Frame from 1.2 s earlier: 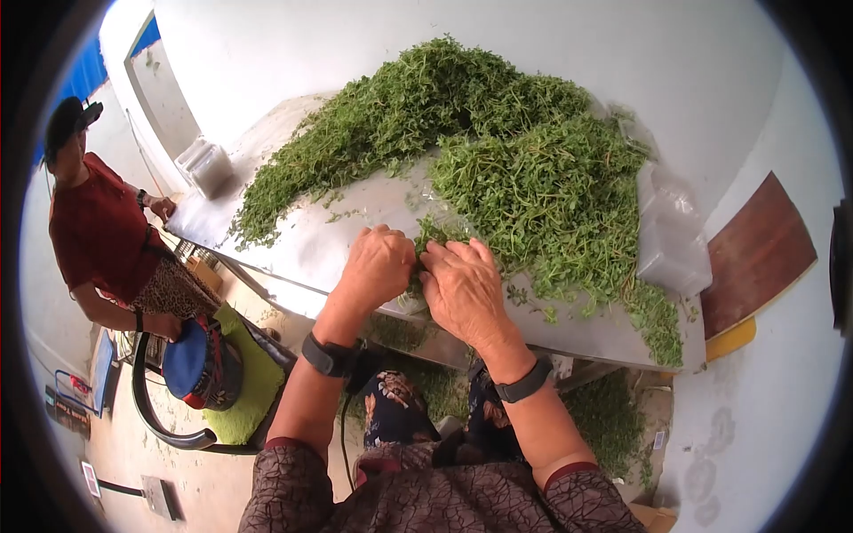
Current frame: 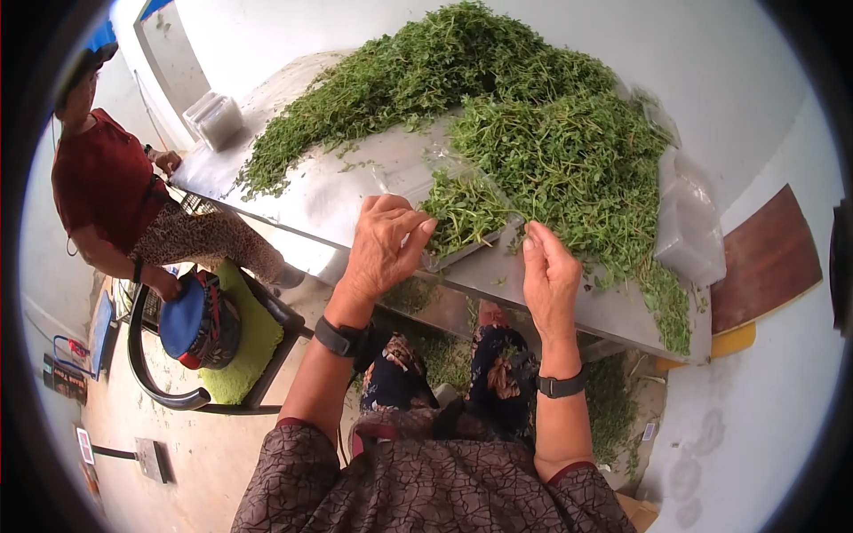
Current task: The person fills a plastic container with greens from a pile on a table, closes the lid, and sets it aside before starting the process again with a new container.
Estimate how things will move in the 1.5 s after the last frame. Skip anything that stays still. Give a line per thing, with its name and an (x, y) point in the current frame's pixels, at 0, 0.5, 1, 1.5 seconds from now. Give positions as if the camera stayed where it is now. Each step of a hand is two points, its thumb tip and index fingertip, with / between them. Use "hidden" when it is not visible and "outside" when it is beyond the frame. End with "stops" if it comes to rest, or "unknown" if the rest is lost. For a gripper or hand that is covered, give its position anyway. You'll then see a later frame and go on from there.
right hand: (529, 240)/(534, 221) (526, 240)/(530, 221) (537, 229)/(536, 220) (581, 223)/(596, 204)

